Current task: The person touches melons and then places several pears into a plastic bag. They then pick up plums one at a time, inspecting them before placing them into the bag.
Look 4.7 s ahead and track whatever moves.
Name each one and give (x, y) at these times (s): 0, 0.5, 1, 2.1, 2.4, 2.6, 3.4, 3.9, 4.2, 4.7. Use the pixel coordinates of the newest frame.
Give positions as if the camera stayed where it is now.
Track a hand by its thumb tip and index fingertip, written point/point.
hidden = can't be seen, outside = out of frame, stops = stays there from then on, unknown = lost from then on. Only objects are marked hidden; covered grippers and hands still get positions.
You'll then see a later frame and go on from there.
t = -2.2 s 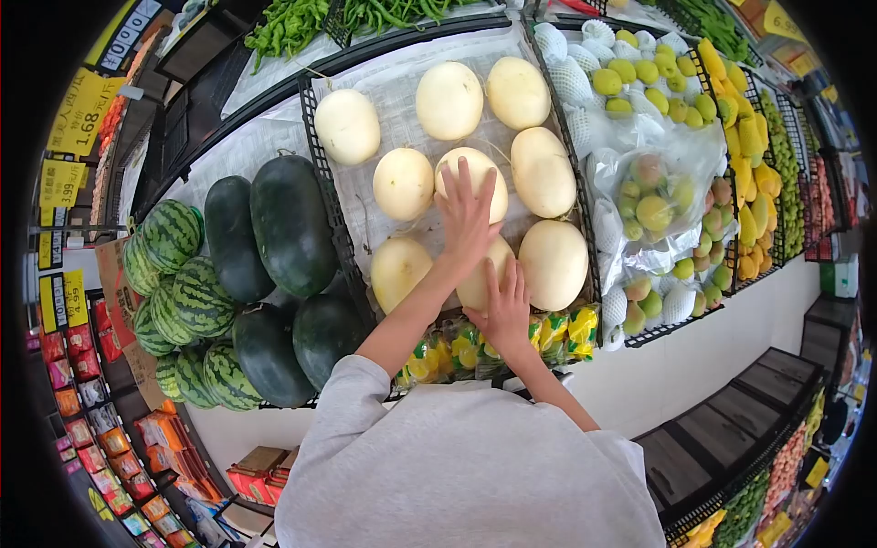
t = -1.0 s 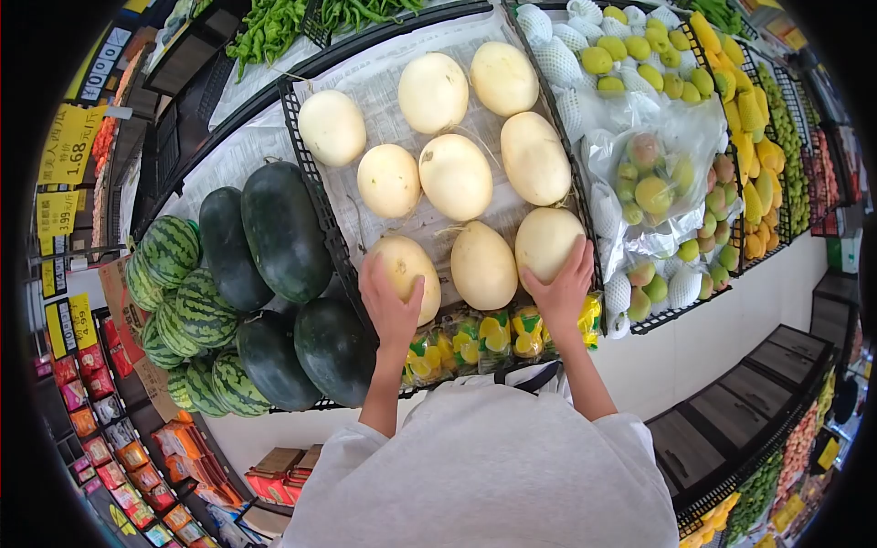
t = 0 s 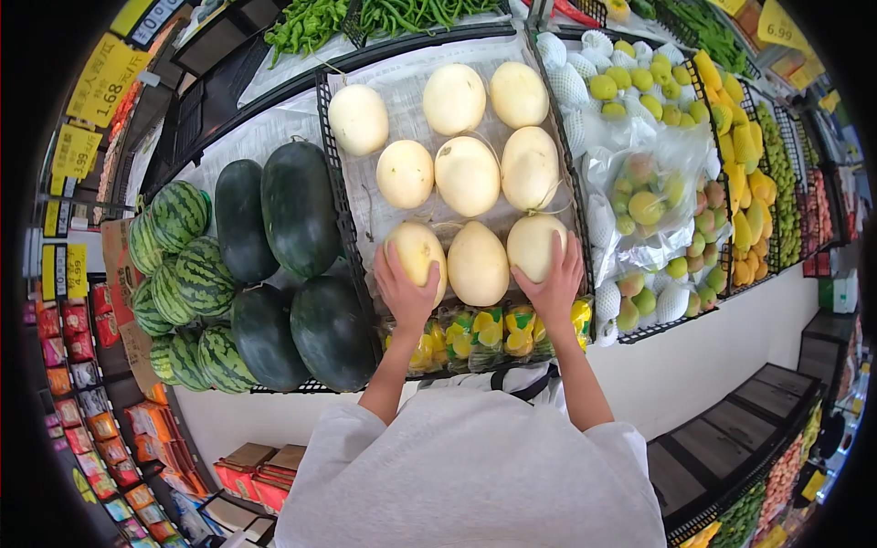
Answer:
small round cream melon: (358, 119) (356, 114) (397, 101) (403, 106) stops
oval yellowish melon: (414, 264) (607, 263) stops
clear plastic bag of fruit: (647, 192) (647, 192) (647, 192) (647, 192) (647, 192) (647, 192) (647, 192) (647, 192) (647, 192) (697, 199)
left hand: (435, 266)/(392, 242) (384, 123)/(341, 110) (404, 120)/(393, 93) (491, 326)/(482, 305) (622, 348)/(628, 327) (639, 352)/(646, 328) (692, 295)/(701, 275) (697, 189)/(683, 158) (671, 172)/(652, 154) (706, 195)/(702, 193)

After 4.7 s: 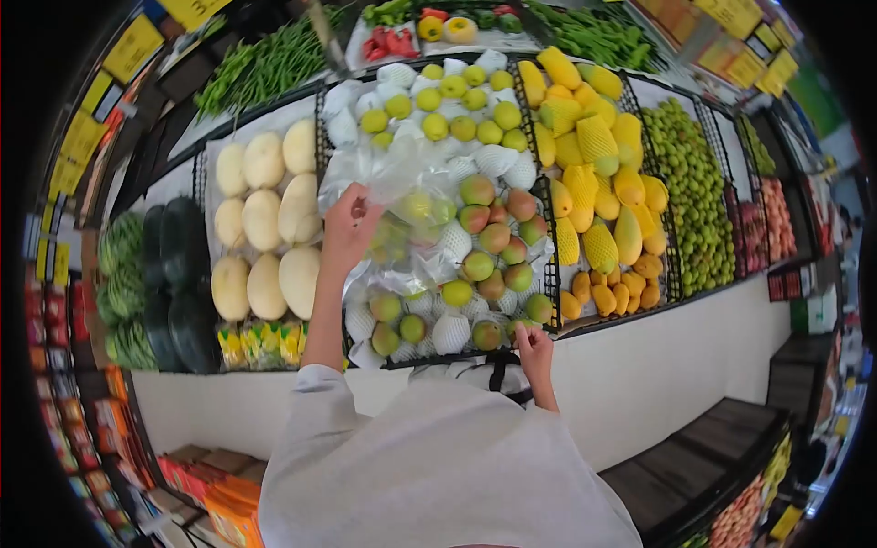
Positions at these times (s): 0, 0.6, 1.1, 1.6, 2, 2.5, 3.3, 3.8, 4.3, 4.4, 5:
yellow-green pear: (372, 232) (372, 232) (372, 232) (372, 232) (372, 232) (386, 225) (419, 207) (486, 280) (499, 290) (494, 289) (481, 289)
left hand: (379, 206)/(369, 205) (415, 270)/(420, 242) (393, 222)/(374, 208) (382, 208)/(378, 198) (359, 164)/(361, 170) (422, 229)/(435, 204) (429, 237)/(422, 176) (492, 319)/(478, 244) (490, 328)/(470, 269) (483, 337)/(460, 266) (480, 324)/(472, 257)
right hand: (519, 326)/(521, 344) (447, 232)/(459, 216) (433, 194)/(449, 216) (445, 221)/(467, 249) (452, 222)/(472, 250) (440, 253)/(457, 280) (463, 256)/(462, 271) (515, 287)/(475, 269) (489, 323)/(524, 283) (496, 325)/(519, 285) (461, 319)/(503, 273)

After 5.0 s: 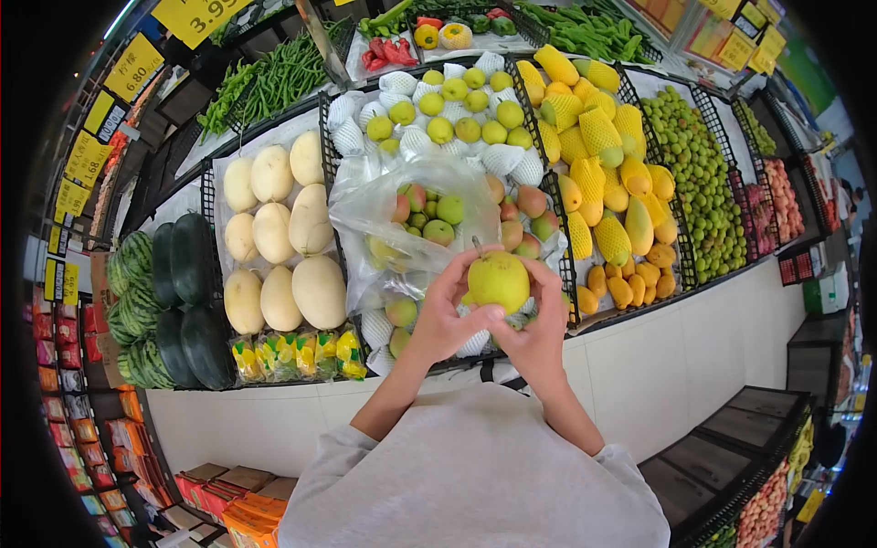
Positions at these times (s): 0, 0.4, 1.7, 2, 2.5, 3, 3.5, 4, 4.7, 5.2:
clear plastic bag of fruit: (415, 219) (415, 219) (415, 219) (415, 219) (413, 215) (504, 220) (648, 294) (646, 273) (569, 289) (596, 289)
yellow-green pear: (499, 282) (383, 74) (457, 147) stops
yellow-green pear: (384, 249) hidden hidden hidden (390, 240) (472, 290) (605, 358) hidden hidden hidden
left hand: (501, 313)/(488, 246) (402, 75)/(382, 54) (477, 124)/(459, 119) (424, 226)/(428, 168) (399, 148)/(387, 165) (493, 159)/(458, 177) (660, 286)/(640, 284) (637, 267)/(627, 263) (586, 255)/(572, 261) (582, 274)/(571, 274)
right hand: (480, 311)/(520, 261) (500, 284)/(521, 254) (522, 285)/(531, 273) (519, 294)/(526, 289) (513, 311)/(520, 305) (532, 315)/(520, 314) (614, 313)/(579, 296) (645, 279)/(614, 266) (612, 275)/(606, 265) (641, 286)/(644, 279)

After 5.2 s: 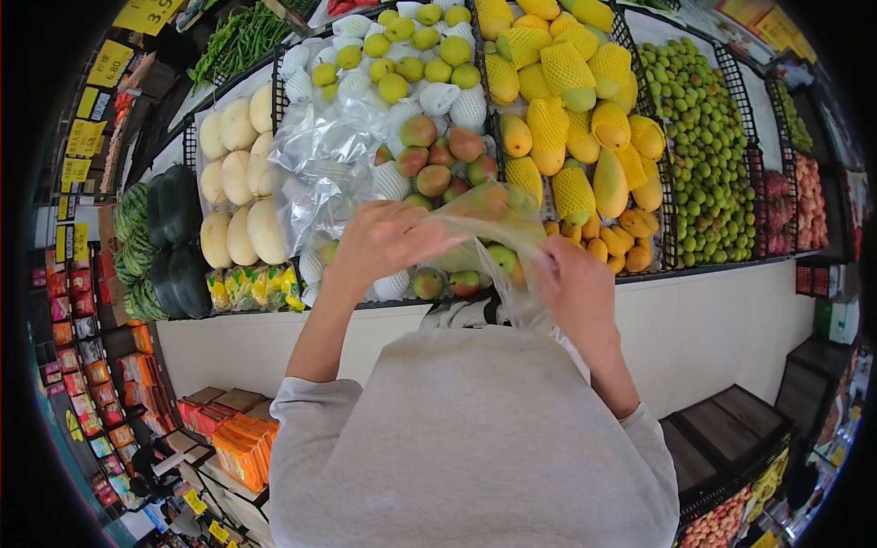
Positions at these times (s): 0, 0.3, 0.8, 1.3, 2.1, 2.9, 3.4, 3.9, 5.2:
clear plastic bag of fruit: (491, 253) (457, 251) (418, 255) (433, 260) (470, 266) (433, 268) (420, 254) (425, 251) (423, 245)
yellow-green pear: hidden hidden (385, 263) (417, 262) hidden (390, 238) (310, 187) (358, 151) (382, 85)
left hand: (445, 238)/(417, 238) (396, 222)/(367, 221) (375, 307)/(323, 283) (411, 285)/(412, 249) (425, 281)/(411, 258) (409, 276)/(374, 193) (301, 190)/(314, 174) (354, 135)/(359, 145) (411, 94)/(402, 67)
right hand: (538, 261)/(547, 252) (515, 229)/(530, 236) (473, 214)/(477, 233) (479, 224)/(499, 250) (496, 256)/(516, 274) (470, 225)/(480, 257) (468, 221)/(474, 260) (489, 205)/(484, 249) (478, 203)/(476, 242)

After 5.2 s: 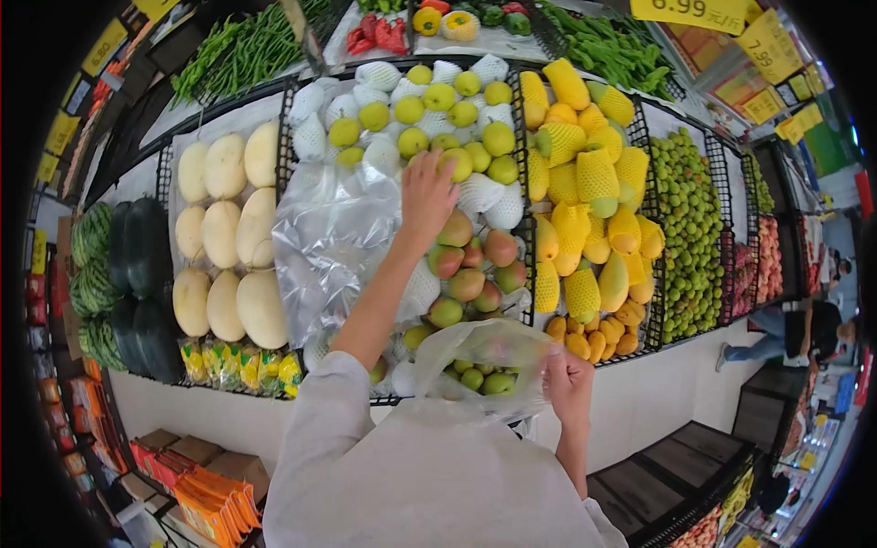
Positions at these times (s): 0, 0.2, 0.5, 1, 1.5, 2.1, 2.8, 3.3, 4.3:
clear plastic bag of fruit: (484, 370) (480, 369) (479, 374) (475, 378) (484, 388) (492, 393) (473, 401) (475, 389) (474, 377)
red-green pear: hidden hidden hidden hidden hidden hidden hidden (400, 362) (417, 239)
left hand: (456, 187)/(455, 155) (443, 195)/(433, 160) (313, 249)/(289, 232) (440, 199)/(431, 167) (428, 196)/(422, 155) (493, 399)/(494, 392) (447, 368)/(448, 343) (413, 391)/(390, 342) (420, 257)/(407, 235)
right hand: (556, 345)/(544, 375) (550, 346)/(540, 376) (556, 350)/(546, 380) (535, 363)/(531, 387) (558, 366)/(547, 394) (550, 367)/(547, 393) (533, 383)/(534, 404) (543, 371)/(543, 397) (543, 350)/(540, 379)

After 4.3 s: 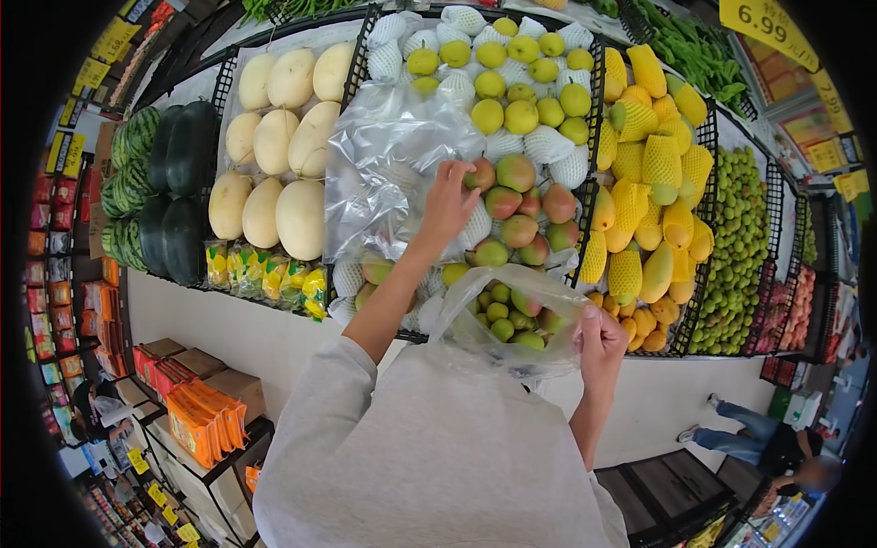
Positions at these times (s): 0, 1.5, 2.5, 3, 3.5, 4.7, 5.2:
clear plastic bag of fruit: (513, 318) (531, 326) (528, 326) (525, 323) (525, 323) (541, 338) (532, 321)
red-green pear: hidden hidden (401, 291) (423, 287) (425, 287) (438, 294) hidden
green pear with long stem: hidden hidden (546, 324) (546, 321) (553, 322) (560, 326) (461, 290)
left hand: (478, 191)/(471, 166) (523, 323)/(541, 292) (417, 303)/(405, 278) (437, 300)/(415, 272) (424, 288)/(407, 278) (559, 348)/(567, 298) (442, 292)/(483, 266)
right hand: (590, 305)/(579, 337) (602, 320)/(592, 351) (626, 316)/(610, 348) (616, 313)/(603, 347) (613, 311)/(600, 341) (618, 330)/(607, 360) (608, 316)/(599, 347)

